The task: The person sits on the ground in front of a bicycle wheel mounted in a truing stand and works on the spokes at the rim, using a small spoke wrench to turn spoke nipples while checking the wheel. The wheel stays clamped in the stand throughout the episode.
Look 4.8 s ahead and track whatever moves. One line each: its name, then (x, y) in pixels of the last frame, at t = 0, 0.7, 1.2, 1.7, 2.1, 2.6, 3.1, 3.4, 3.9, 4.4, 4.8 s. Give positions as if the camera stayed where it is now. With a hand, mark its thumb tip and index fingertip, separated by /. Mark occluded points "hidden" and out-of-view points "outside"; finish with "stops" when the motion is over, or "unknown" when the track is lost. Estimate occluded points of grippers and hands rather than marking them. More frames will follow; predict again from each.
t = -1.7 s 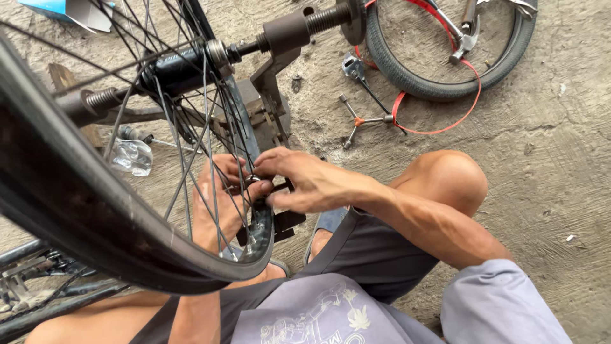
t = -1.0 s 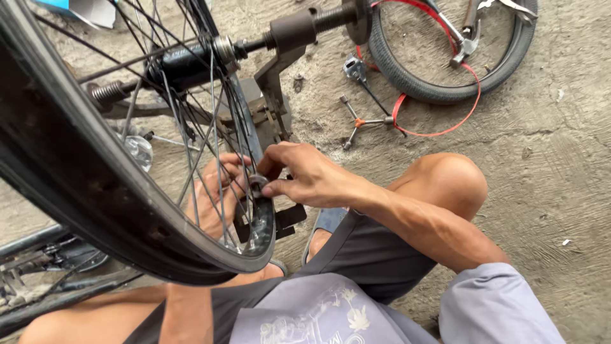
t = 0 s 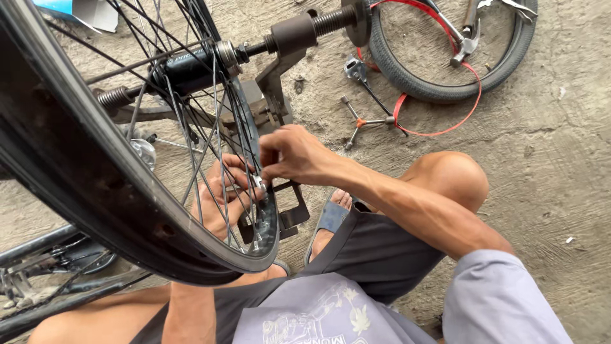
small round metal spoke wrench: (258, 182) (257, 179) (269, 174) (258, 189) (256, 188) (252, 187) (253, 186) (259, 186) (257, 186) stops
left hand: (261, 193)/(249, 171) (270, 173)/(252, 167) (248, 175)/(247, 183) (246, 177)/(246, 173) (249, 178)/(245, 172) (239, 175)/(247, 179) (237, 176)/(243, 179) (254, 185)/(243, 170) (249, 190)/(234, 182) (252, 178)/(248, 158) (247, 170)/(243, 152)
right hand: (263, 176)/(270, 166) (271, 191)/(262, 167) (280, 180)/(273, 161) (268, 189)/(255, 176) (264, 191)/(256, 179) (271, 187)/(256, 175) (266, 185)/(254, 174) (268, 193)/(262, 178) (264, 198)/(259, 179) (271, 192)/(255, 178) (261, 195)/(259, 178)

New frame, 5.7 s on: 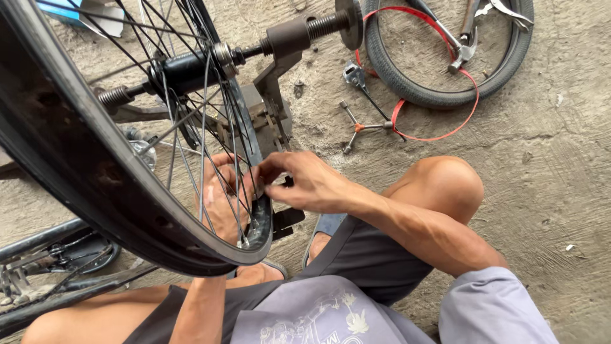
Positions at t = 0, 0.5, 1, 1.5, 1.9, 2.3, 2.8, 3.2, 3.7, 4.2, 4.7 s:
small round metal spoke wrench: (258, 182) (274, 161) (253, 183) stops
left hand: (250, 170)/(236, 160) (247, 172)/(249, 174) (240, 176)/(246, 176) (244, 183)/(246, 180) (252, 184)/(249, 168) (259, 191)/(247, 175) (258, 191)/(249, 173) (247, 182)/(240, 175) (260, 194)/(247, 176) (257, 194)/(245, 183) (255, 194)/(252, 181)
right hand: (272, 190)/(261, 175) (284, 171)/(282, 160) (265, 185)/(257, 172) (268, 184)/(258, 172) (271, 189)/(261, 171) (274, 194)/(259, 173) (267, 197)/(259, 172) (267, 183)/(251, 171) (266, 182)/(254, 172) (266, 178)/(253, 172) (263, 178)/(255, 170)

